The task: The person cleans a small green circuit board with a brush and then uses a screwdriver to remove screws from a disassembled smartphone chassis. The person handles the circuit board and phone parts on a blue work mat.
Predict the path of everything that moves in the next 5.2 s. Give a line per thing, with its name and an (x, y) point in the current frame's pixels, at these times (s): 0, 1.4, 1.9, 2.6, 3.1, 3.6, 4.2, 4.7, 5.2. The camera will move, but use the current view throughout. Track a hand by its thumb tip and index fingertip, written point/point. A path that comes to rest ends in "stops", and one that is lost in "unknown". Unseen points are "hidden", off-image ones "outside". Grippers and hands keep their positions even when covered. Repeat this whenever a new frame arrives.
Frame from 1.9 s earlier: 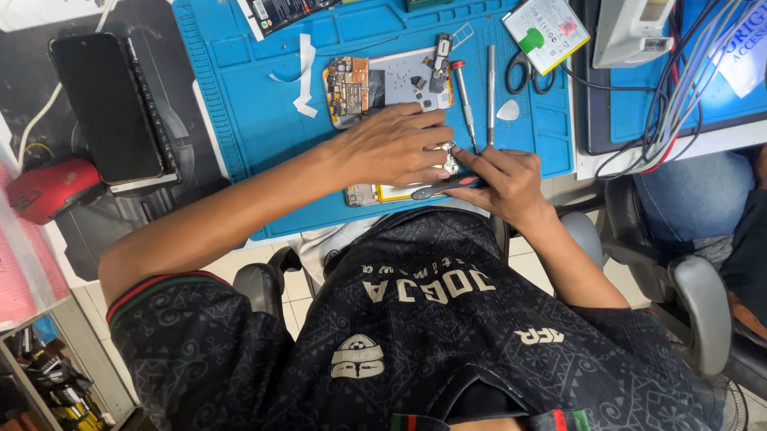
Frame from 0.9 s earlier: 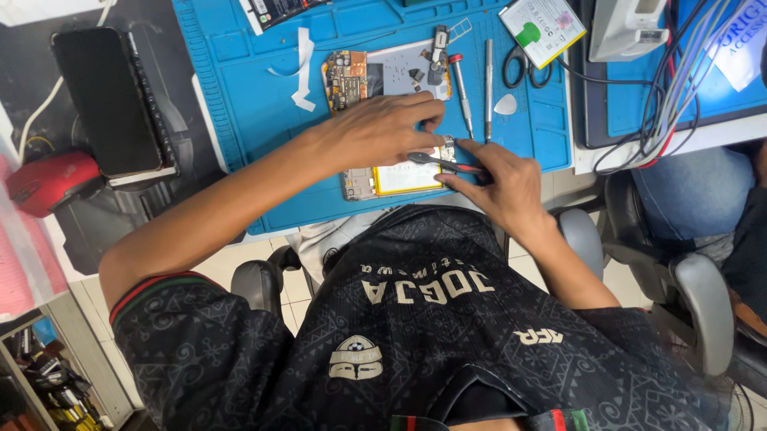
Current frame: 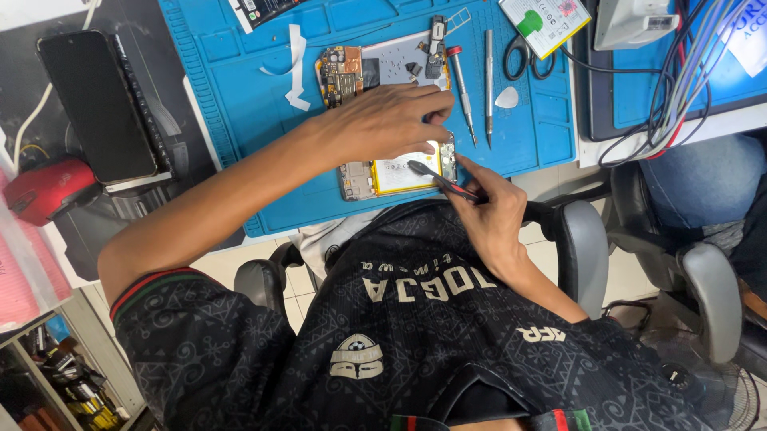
black and red toothbrush: (448, 184) (453, 184) (454, 183) (457, 176) (460, 170) stops
left hand: (427, 160)/(441, 145) (418, 145)/(430, 141) (414, 147)/(426, 142) (420, 148)/(430, 140) (427, 152)/(426, 138) (430, 151)/(429, 139) (423, 154)/(429, 146) (414, 159)/(423, 149) (419, 155)/(430, 149)
right hand: (447, 186)/(462, 153) (443, 182)/(460, 158) (443, 181)/(459, 157) (450, 167)/(456, 162) stops

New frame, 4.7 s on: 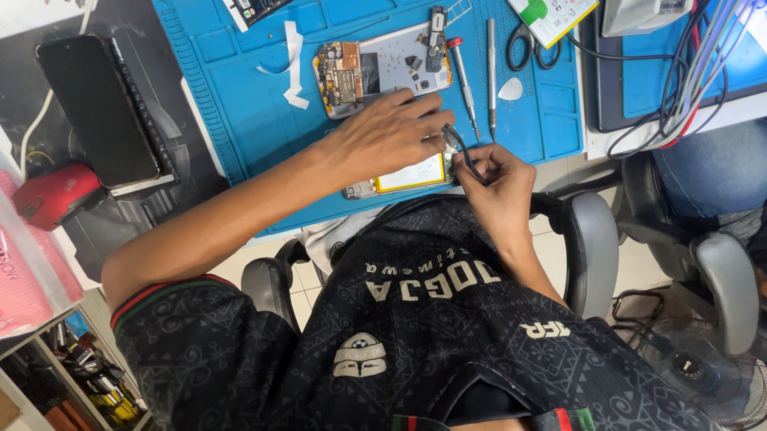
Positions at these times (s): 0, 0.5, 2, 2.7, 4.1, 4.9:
black and red toothbrush: (467, 158) (468, 159) (469, 149) (469, 145) (472, 134) (470, 134)
left hand: (418, 153)/(428, 143) (423, 150)/(435, 143) (425, 159)/(441, 138) (424, 160)/(443, 136) (430, 160)/(440, 135) (421, 147)/(437, 141)

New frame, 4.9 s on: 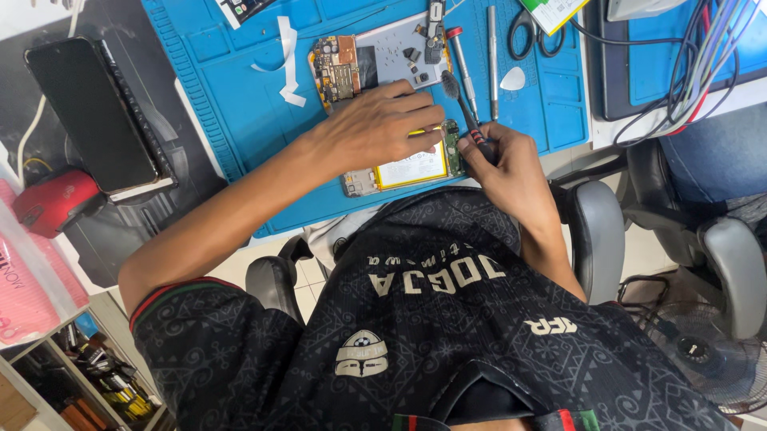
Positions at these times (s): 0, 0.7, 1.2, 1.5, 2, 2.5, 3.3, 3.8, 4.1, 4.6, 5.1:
black and red toothbrush: (471, 126) (472, 123) (471, 124) (469, 125) (466, 131) (469, 128) (470, 129) (474, 130) (474, 132) (475, 127) (502, 137)

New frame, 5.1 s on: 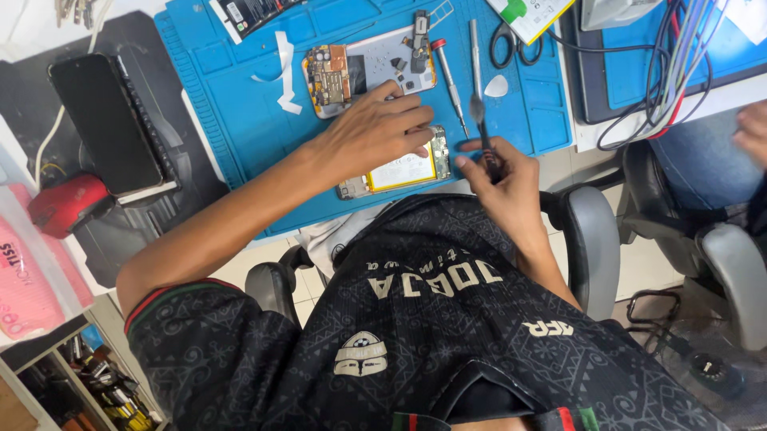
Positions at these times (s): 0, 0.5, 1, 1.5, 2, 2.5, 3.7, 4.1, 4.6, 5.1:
black and red toothbrush: (487, 146) (459, 165) (477, 154) (507, 134) (500, 133) (504, 126) (504, 111) (506, 111) (532, 100) (523, 67)
left hand: (416, 156)/(425, 138) (422, 156)/(425, 134) (422, 152)/(428, 141) (438, 154)/(432, 139) (436, 158)/(427, 135) (441, 161)/(429, 139) (451, 173)/(420, 144) (445, 166)/(419, 137) (444, 175)/(420, 144) (401, 204)/(384, 123)
right hand: (458, 161)/(463, 151) (437, 174)/(448, 144) (449, 174)/(452, 142) (480, 149)/(496, 108) (478, 146)/(496, 104) (484, 138)/(504, 95) (494, 128)/(516, 85) (497, 128)/(519, 85) (517, 111)/(539, 70) (538, 91)/(544, 62)

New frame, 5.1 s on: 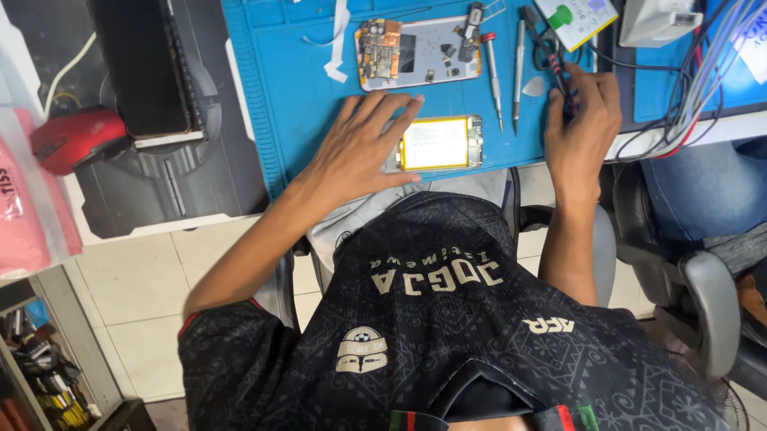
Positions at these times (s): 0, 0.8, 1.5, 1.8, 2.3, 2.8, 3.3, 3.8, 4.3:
black phone speaker module: (471, 32) (480, 38) (507, 35) (513, 27) stops
tiny grey phone component: hidden hidden (469, 31) (469, 31) (469, 31) (462, 49) (526, 49) (508, 104) (487, 119)
left hand: (415, 185)/(415, 100) (407, 179)/(405, 114) (464, 151)/(458, 125) (464, 151)/(459, 126) (385, 133)/(377, 91) (380, 134)/(375, 97) (429, 131)/(431, 93) (451, 165)/(465, 117) (442, 142)/(459, 121)
right hand: (558, 96)/(569, 69) (487, 43)/(499, 11) (519, 31)/(528, 21) (531, 10)/(541, 1) (505, 30)/(508, 6) (469, 52)/(470, 41) (526, 48)/(532, 42) (506, 102)/(509, 91) (491, 124)/(492, 114)

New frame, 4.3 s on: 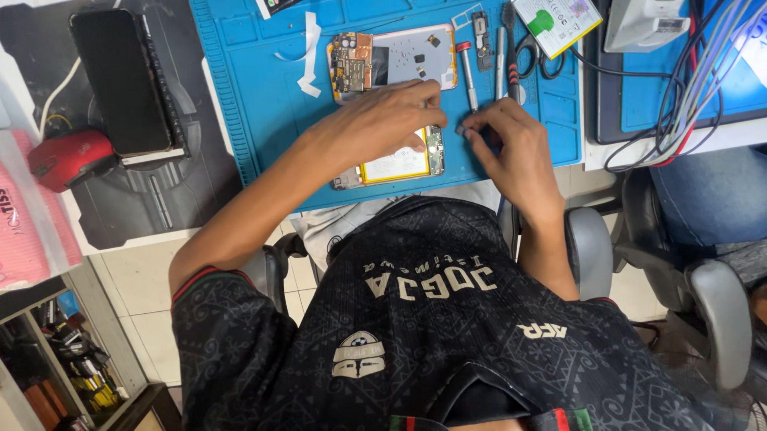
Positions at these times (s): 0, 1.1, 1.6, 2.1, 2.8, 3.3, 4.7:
small green circuit board: (435, 150) (443, 145) (442, 146) (444, 144) (425, 122) (369, 108) (317, 129)
left hand: (420, 152)/(437, 131) (438, 132)/(425, 128) (439, 132)/(438, 127) (435, 138)/(439, 126) (410, 115)/(417, 102) (360, 101)/(364, 84) (323, 115)/(303, 90)
right hand: (468, 134)/(468, 123) (446, 154)/(455, 147) (447, 154)/(456, 149) (449, 154)/(457, 149) (458, 113)/(465, 113) (532, 38)/(529, 30) (492, 104)/(498, 101)

